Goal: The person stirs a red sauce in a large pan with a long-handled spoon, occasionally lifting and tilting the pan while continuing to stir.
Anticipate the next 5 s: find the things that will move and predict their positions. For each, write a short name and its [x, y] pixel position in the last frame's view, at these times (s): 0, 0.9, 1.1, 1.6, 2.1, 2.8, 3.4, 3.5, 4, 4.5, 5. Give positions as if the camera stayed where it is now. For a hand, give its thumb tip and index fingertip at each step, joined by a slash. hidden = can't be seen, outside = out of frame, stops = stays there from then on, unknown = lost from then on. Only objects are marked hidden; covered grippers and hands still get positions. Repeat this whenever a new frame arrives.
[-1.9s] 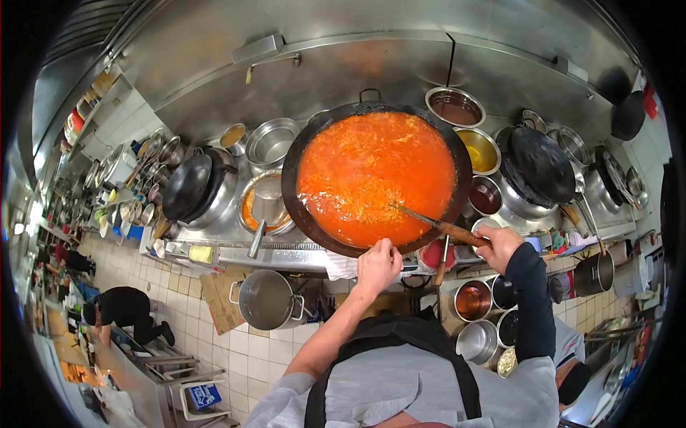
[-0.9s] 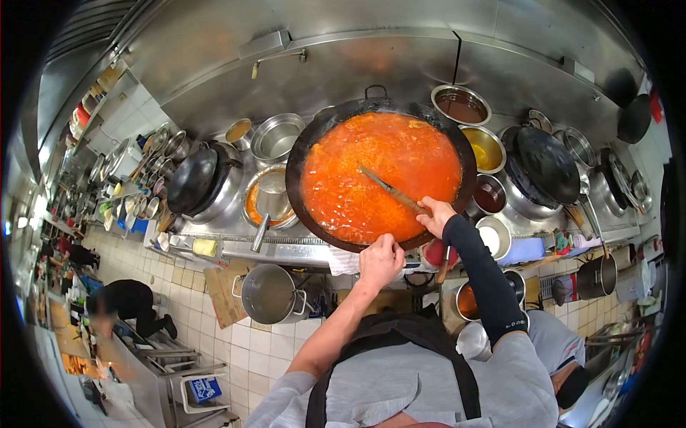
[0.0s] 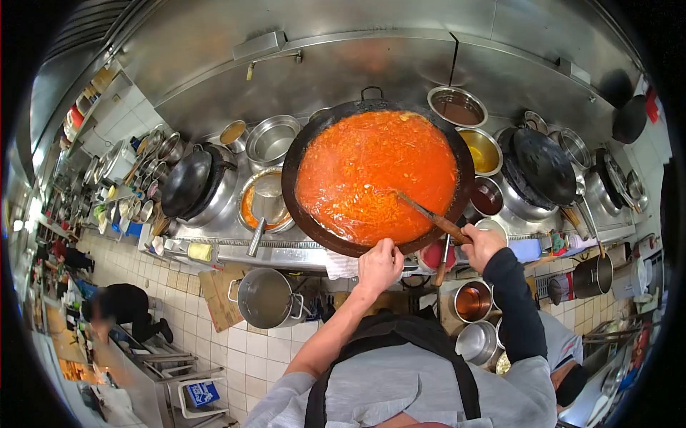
large black wok: [377, 178] [377, 178] [378, 178] [377, 178] [377, 177] [368, 180] [361, 183] [362, 182] [373, 176] [391, 167] [389, 172]
long wooden-handled spoon: [435, 218] [380, 201] [383, 215] [406, 238] [389, 208] [402, 196] [422, 249] [428, 250] [480, 210] [461, 155] [408, 198]
left hand: [396, 249]/[390, 249] [396, 249]/[390, 248] [396, 249]/[390, 248] [396, 249]/[390, 250] [395, 249]/[390, 246] [398, 256]/[393, 257] [398, 256]/[392, 257] [397, 254]/[392, 250] [402, 241]/[397, 230] stops
right hand: [465, 247]/[465, 235] [403, 228]/[405, 215] [411, 242]/[413, 228] [443, 267]/[442, 254] [411, 235]/[414, 224] [415, 223]/[419, 211] [446, 284]/[449, 271] [459, 289]/[461, 273] [517, 244]/[514, 228] [498, 175]/[489, 163] [431, 220]/[428, 208]

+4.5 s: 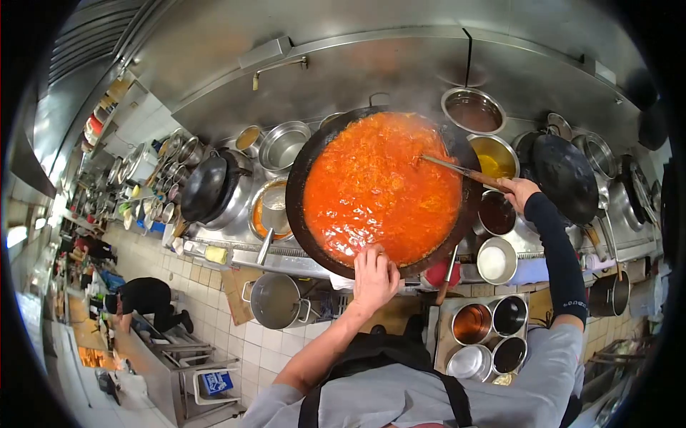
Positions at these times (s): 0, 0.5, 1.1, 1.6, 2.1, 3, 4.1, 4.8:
large black wok: [384, 192] [380, 197] [355, 206] [360, 203] stops
long wooden-handled spoon: [468, 172] [404, 221] [415, 287] [441, 225] [392, 212] [386, 290] [391, 211] [389, 275]
left hand: [392, 266]/[387, 258] [392, 268]/[389, 260] [393, 280]/[392, 274] [394, 277]/[390, 275] [392, 274]/[388, 273] [379, 287]/[377, 282] [384, 284]/[383, 276] [384, 284]/[383, 279]
right hand: [507, 195]/[498, 182] [427, 246]/[426, 231] [448, 325]/[453, 306] [463, 258]/[465, 246] [412, 235]/[415, 222] [413, 349]/[417, 341] [390, 241]/[395, 245] [410, 324]/[418, 328]

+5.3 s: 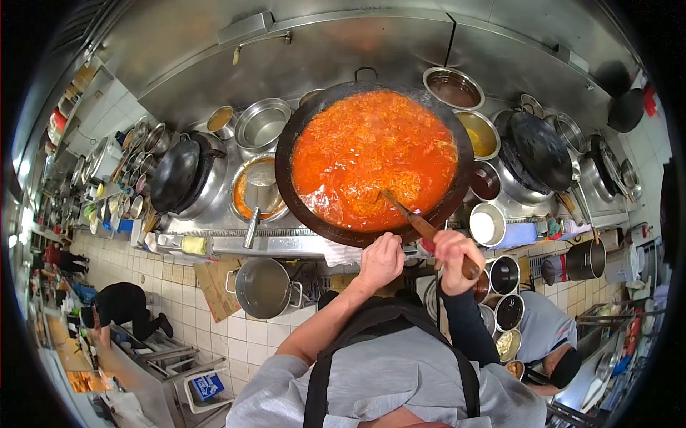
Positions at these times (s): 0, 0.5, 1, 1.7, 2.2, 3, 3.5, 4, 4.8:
long wooden-handled spoon: [414, 219] [398, 173] [421, 175] [435, 235] [404, 187] [432, 182] [433, 234] [393, 194] [441, 196]
right hand: [455, 247]/[447, 255] [407, 186]/[408, 196] [436, 193]/[437, 202] [466, 268]/[465, 279] [420, 210]/[419, 217] [455, 197]/[453, 208] [479, 263]/[475, 273] [413, 214]/[414, 224] [458, 217]/[460, 227]

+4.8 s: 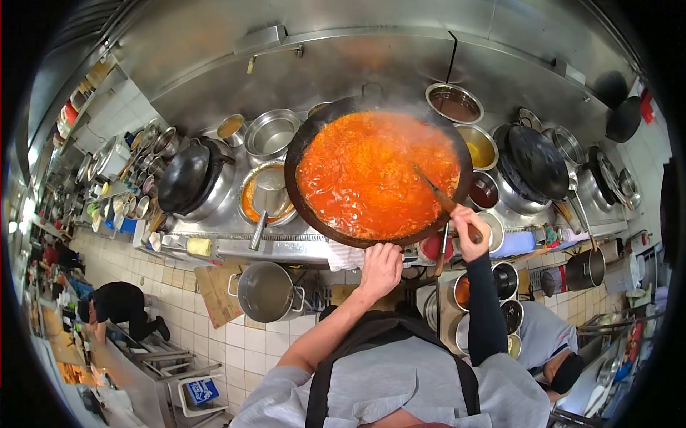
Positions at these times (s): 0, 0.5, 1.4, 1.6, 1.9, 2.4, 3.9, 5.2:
long wooden-handled spoon: [441, 197] [426, 241] [416, 167] [429, 174] [447, 203] [422, 248] [442, 239] [440, 195]
right hand: [457, 216]/[458, 226] [465, 274]/[463, 281] [428, 182]/[430, 187] [439, 193]/[442, 199] [467, 226]/[467, 233] [455, 283]/[454, 287] [465, 273]/[466, 276] [448, 224]/[452, 226]

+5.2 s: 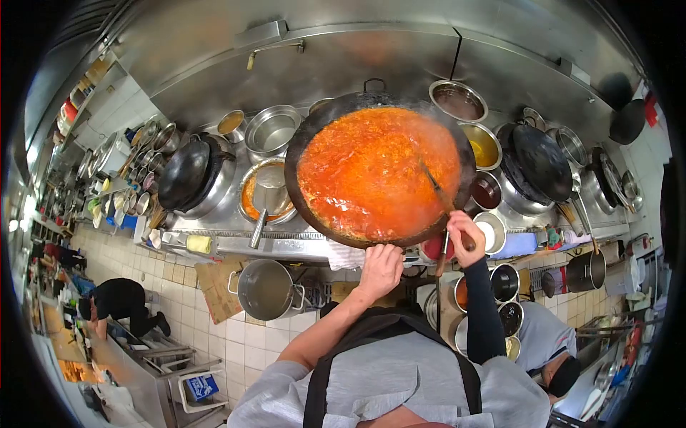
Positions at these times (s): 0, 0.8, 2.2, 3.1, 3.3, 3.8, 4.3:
long wooden-handled spoon: [443, 197] [406, 217] [455, 234] [401, 168] [389, 171] [399, 218] [453, 247]
right hand: [450, 226]/[454, 229] [422, 245]/[423, 248] [491, 268]/[491, 270] [416, 184]/[415, 186] [413, 183]/[412, 187] [435, 241]/[435, 244] [490, 283]/[491, 283]

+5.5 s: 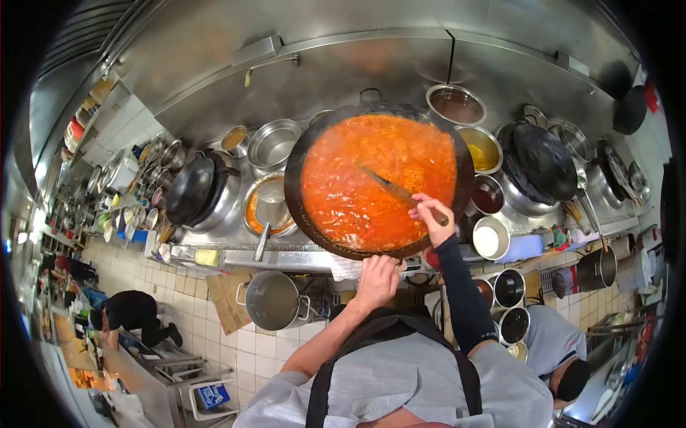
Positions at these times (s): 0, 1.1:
long wooden-handled spoon: [394, 189] [437, 215]
right hand: [420, 206]/[417, 208] [452, 245]/[454, 247]

